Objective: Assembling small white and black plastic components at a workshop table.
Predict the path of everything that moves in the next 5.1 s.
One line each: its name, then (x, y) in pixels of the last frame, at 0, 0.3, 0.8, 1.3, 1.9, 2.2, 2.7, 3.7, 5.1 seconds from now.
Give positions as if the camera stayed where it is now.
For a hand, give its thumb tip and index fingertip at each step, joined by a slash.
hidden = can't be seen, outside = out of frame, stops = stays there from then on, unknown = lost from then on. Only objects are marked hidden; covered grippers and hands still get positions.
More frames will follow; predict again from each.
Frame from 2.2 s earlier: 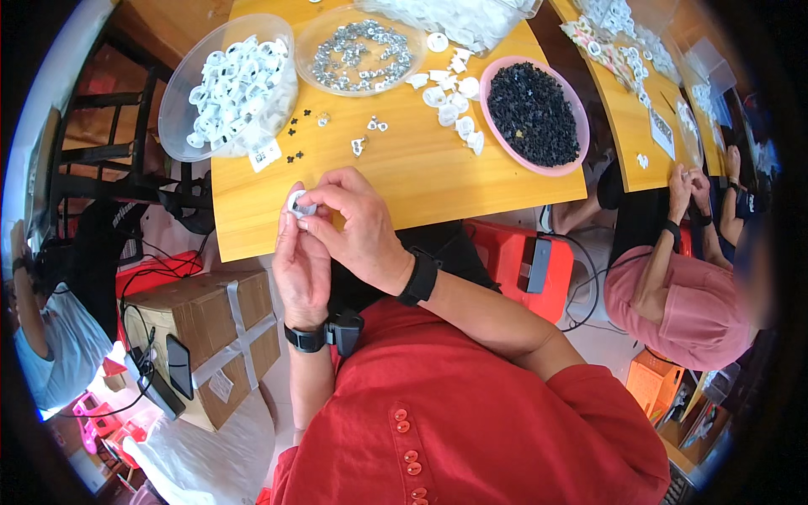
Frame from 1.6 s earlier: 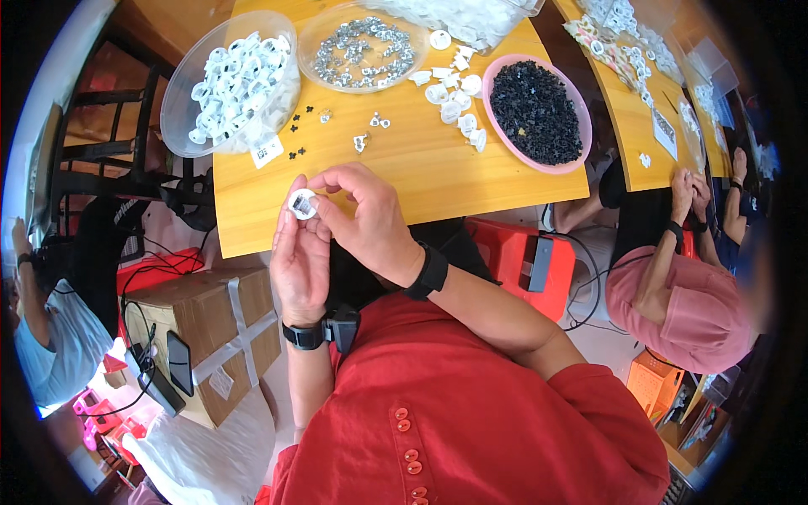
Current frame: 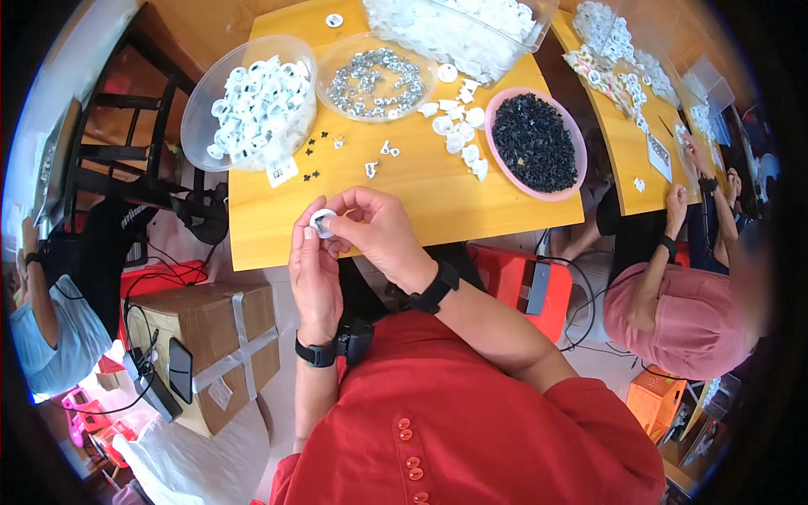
white plastic cap: (323, 223) (326, 226) (324, 226) (329, 230) (324, 229) (333, 228) (297, 159) hidden hidden
white plastic cap: (454, 143) (454, 143) (454, 143) (454, 143) (454, 143) (454, 143) (454, 143) (407, 221) (360, 212)
left hand: (308, 228)/(319, 202) (312, 230)/(322, 206) (306, 228)/(322, 206) (312, 233)/(325, 208) (312, 235)/(320, 211) (322, 233)/(332, 210) (303, 150)/(308, 134) (402, 212)/(398, 193) (346, 206)/(359, 202)
right hand: (329, 221)/(330, 216) (331, 220)/(331, 216) (332, 215)/(327, 216) (331, 222)/(327, 220) (323, 228)/(324, 229) (334, 227)/(334, 225) (430, 206)/(427, 201) (422, 233)/(426, 209) (381, 175)/(388, 174)

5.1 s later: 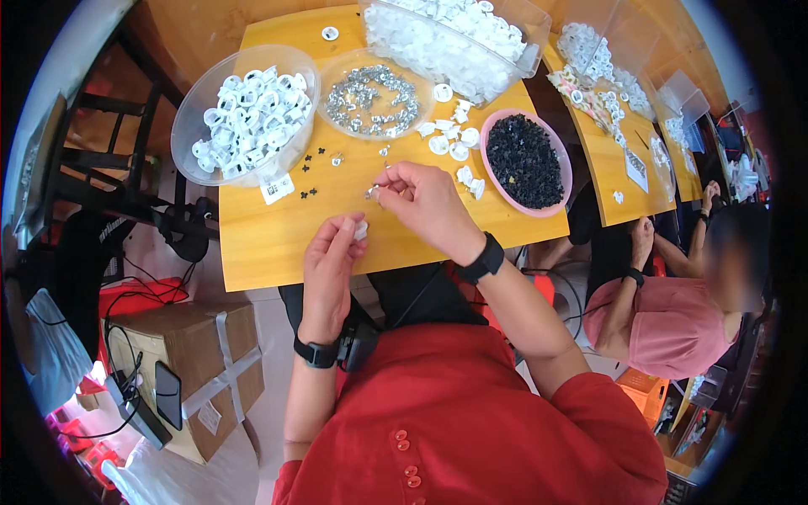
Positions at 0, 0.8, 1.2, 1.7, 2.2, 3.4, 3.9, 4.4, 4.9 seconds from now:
left hand: (345, 224)/(357, 219) (357, 205)/(357, 208) (359, 202)/(358, 204) (361, 207)/(363, 203) (368, 210)/(367, 199) (364, 209)/(365, 197) (357, 221)/(364, 207) (358, 212)/(366, 200) (378, 211)/(384, 204)
right hand: (381, 192)/(386, 191) (379, 196)/(377, 187) (371, 199)/(366, 188) (375, 202)/(363, 196) (378, 200)/(367, 195) (391, 188)/(385, 196) (389, 218)/(385, 211) (388, 216)/(396, 217) (406, 216)/(415, 214)

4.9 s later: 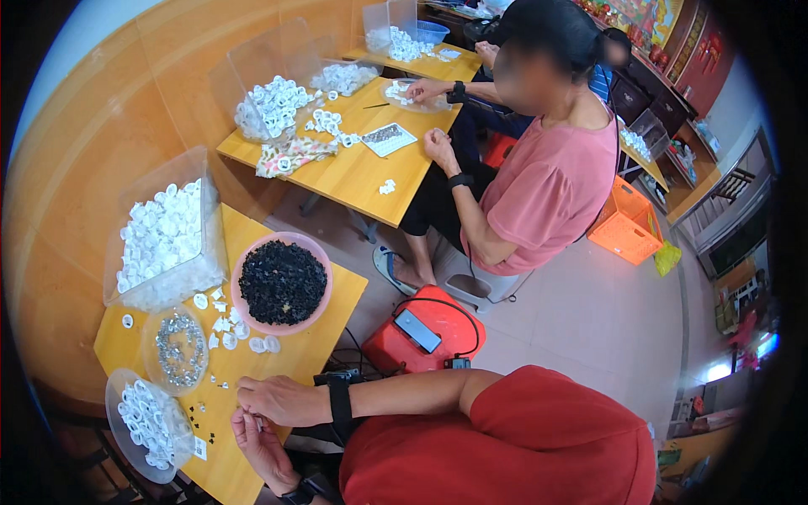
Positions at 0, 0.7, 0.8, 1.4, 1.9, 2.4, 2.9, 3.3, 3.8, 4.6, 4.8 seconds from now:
left hand: (243, 417)/(243, 408) (241, 447)/(240, 442) (241, 446)/(240, 440) (252, 441)/(241, 431) (249, 439)/(231, 428) (242, 447)/(232, 431) (243, 449)/(225, 436) (249, 447)/(229, 435) (254, 444)/(235, 433) (247, 447)/(231, 439) (246, 446)/(231, 439)
right hand: (252, 410)/(256, 402) (248, 437)/(256, 435) (246, 432)/(249, 430) (249, 426)/(250, 428) (245, 428)/(245, 431) (243, 432)/(246, 436) stops

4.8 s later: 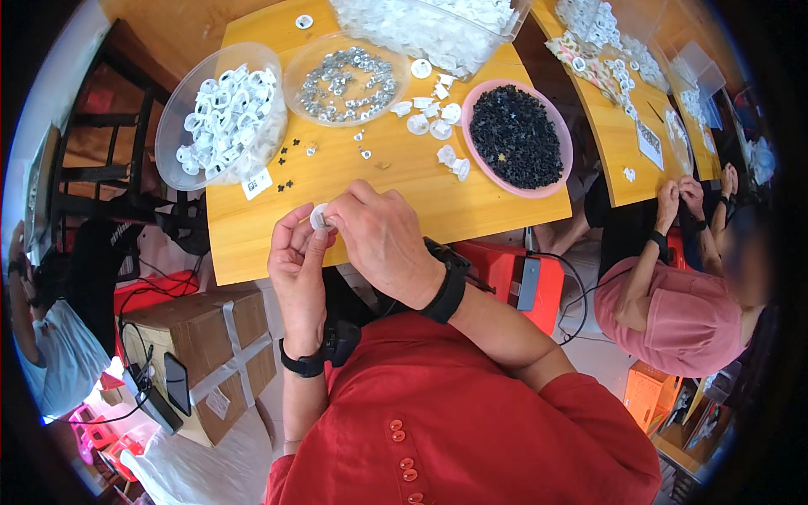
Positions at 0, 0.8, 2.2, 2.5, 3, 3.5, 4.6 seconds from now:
white plastic cap: (321, 217) (312, 221) (310, 227) stops
left hand: (324, 229)/(312, 206) (311, 231)/(308, 206) (308, 233)/(302, 209) (296, 233)/(300, 210) (291, 238)/(296, 218) (293, 242)/(296, 222) (299, 238)/(302, 215)
right hand: (338, 218)/(339, 217) (335, 225)/(331, 223) (320, 223)/(324, 219) (319, 228)/(320, 226) (315, 236)/(317, 232) (319, 235)/(319, 232) (322, 232)/(323, 230)

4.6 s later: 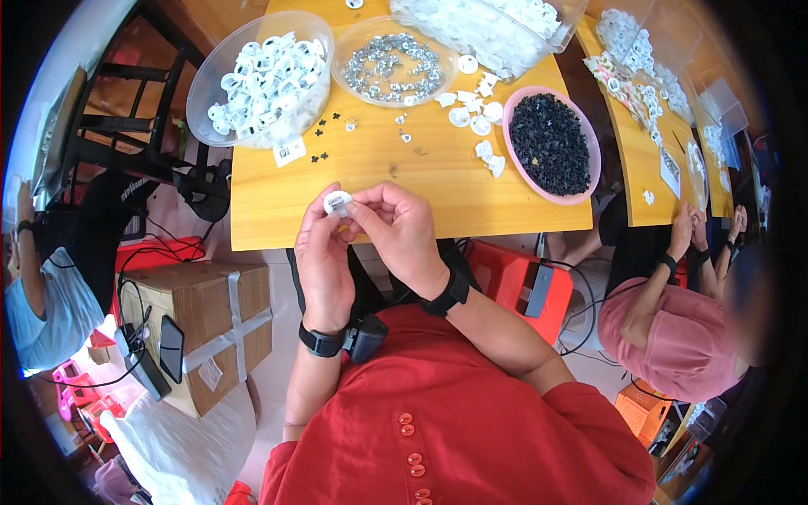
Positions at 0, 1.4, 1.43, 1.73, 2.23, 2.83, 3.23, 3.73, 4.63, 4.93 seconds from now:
white plastic cap: (337, 203) (329, 201) (327, 200) (325, 209) (324, 214) (322, 210) (309, 212) (316, 217) (294, 220) (300, 221)
small black plastic clip: (324, 155) (324, 155) (324, 155) (324, 155) (324, 155) (324, 155) (324, 155) (335, 155) (300, 197) (299, 200)
left hand: (330, 211)/(335, 188) (329, 208)/(331, 192) (330, 207)/(331, 191) (330, 214)/(328, 198) (316, 217)/(324, 200) (311, 218)/(318, 200) (292, 213)/(304, 192) (304, 209)/(313, 195) (299, 200)/(304, 196) (302, 205)/(308, 202)
right hand: (355, 207)/(355, 205) (344, 206)/(345, 199) (343, 206)/(344, 198) (343, 219)/(341, 211) (344, 227)/(339, 221) (335, 203)/(333, 201) (338, 158)/(338, 145) (344, 155)/(353, 152) (321, 194)/(324, 187) (322, 203)/(318, 195)

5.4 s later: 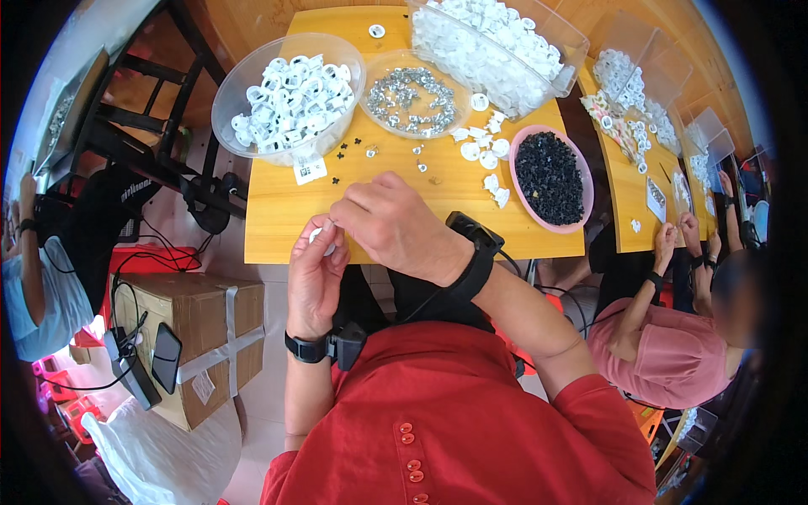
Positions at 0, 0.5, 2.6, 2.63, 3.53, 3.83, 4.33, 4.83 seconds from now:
white plastic cap: (321, 239) (331, 228) stops
left hand: (326, 223)/(330, 225) (317, 216)/(337, 203) (308, 231)/(323, 211) (308, 231)/(322, 212) (314, 235)/(323, 221) (316, 238)/(324, 222) (317, 240)/(317, 227) (316, 238)/(323, 219)
right hand: (348, 230)/(349, 224) (357, 216)/(363, 209) (353, 223)/(352, 209) (349, 225)/(346, 213) (338, 233)/(343, 222) (341, 232)/(349, 220) (341, 232)/(346, 222) (351, 237)/(354, 228)

